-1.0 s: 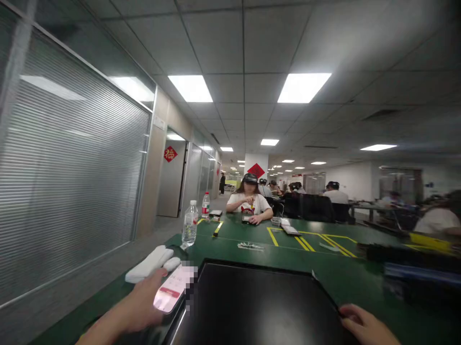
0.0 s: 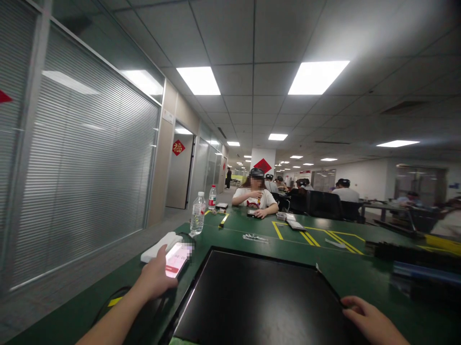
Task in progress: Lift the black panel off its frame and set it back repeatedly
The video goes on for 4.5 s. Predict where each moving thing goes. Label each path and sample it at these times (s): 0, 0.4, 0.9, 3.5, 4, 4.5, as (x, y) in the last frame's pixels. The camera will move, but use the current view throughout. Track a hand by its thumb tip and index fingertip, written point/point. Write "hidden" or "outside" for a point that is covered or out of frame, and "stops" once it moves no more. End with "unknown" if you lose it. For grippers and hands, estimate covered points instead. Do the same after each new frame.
flat black panel: (261, 293) (261, 293) (259, 291) (260, 275) (276, 272) (334, 263)
right hand: (346, 307)/(340, 303) (349, 308)/(344, 305) (352, 312)/(343, 305) (344, 297)/(340, 305) (357, 288)/(357, 292) (378, 292)/(387, 290)

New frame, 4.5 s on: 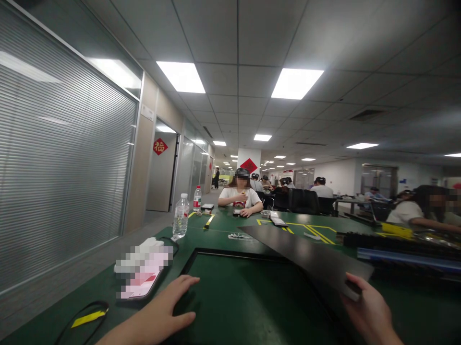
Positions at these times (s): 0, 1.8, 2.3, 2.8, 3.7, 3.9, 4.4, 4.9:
flat black panel: (310, 254) (317, 254) (291, 263) (258, 275) (235, 276) (236, 277) (239, 281) (240, 283)
left hand: (191, 316)/(199, 279) (193, 292)/(197, 278) unknown

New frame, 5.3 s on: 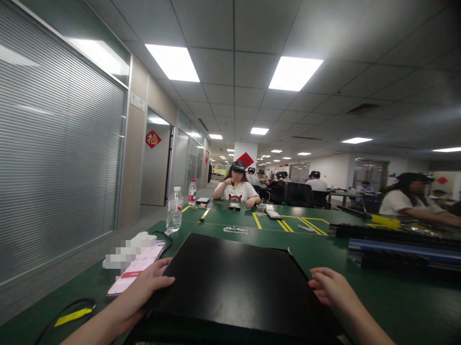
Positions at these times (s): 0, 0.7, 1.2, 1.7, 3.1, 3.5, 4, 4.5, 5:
right hand: (310, 275)/(310, 271) (310, 276)/(307, 273) (312, 281)/(306, 277) (310, 283)/(304, 281) (312, 282)/(305, 279) (311, 281)/(305, 280) (311, 282)/(304, 280) (320, 286)/(309, 280) (315, 294)/(307, 291)

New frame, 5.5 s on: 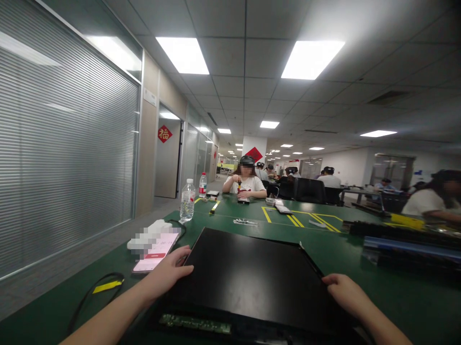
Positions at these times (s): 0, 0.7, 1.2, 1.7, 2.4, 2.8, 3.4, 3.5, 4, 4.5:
left hand: (195, 266)/(198, 251) (195, 284)/(208, 259) (240, 321)/(264, 309) (204, 277)/(210, 258) (187, 264)/(197, 256) (182, 267)/(194, 253) (182, 266)/(196, 257) (181, 267)/(196, 256) (193, 262)/(199, 246) (190, 257)/(191, 240)

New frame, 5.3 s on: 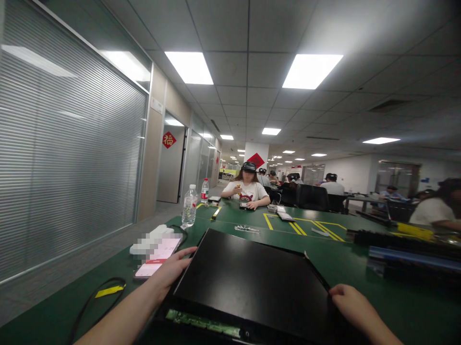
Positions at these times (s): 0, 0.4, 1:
left hand: (201, 263)/(199, 247) (200, 258)/(204, 258) (206, 250)/(207, 237)
right hand: (336, 298)/(328, 296) (335, 298)/(328, 296) (326, 277)/(326, 284)

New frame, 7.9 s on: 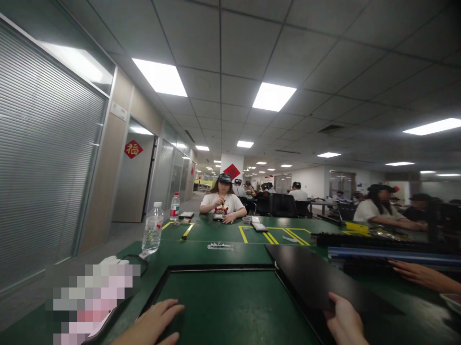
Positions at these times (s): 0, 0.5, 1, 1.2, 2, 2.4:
flat black panel: (324, 276) (319, 267) (271, 261) (255, 259) (209, 280) (214, 284)
left hand: (178, 335)/(185, 308) (175, 325)/(185, 308) (160, 276)/(173, 284) (149, 267)/(168, 272) (144, 270)/(152, 254) (155, 279)/(157, 265)
right hand: (325, 291)/(336, 295) (324, 283)/(333, 282) unknown

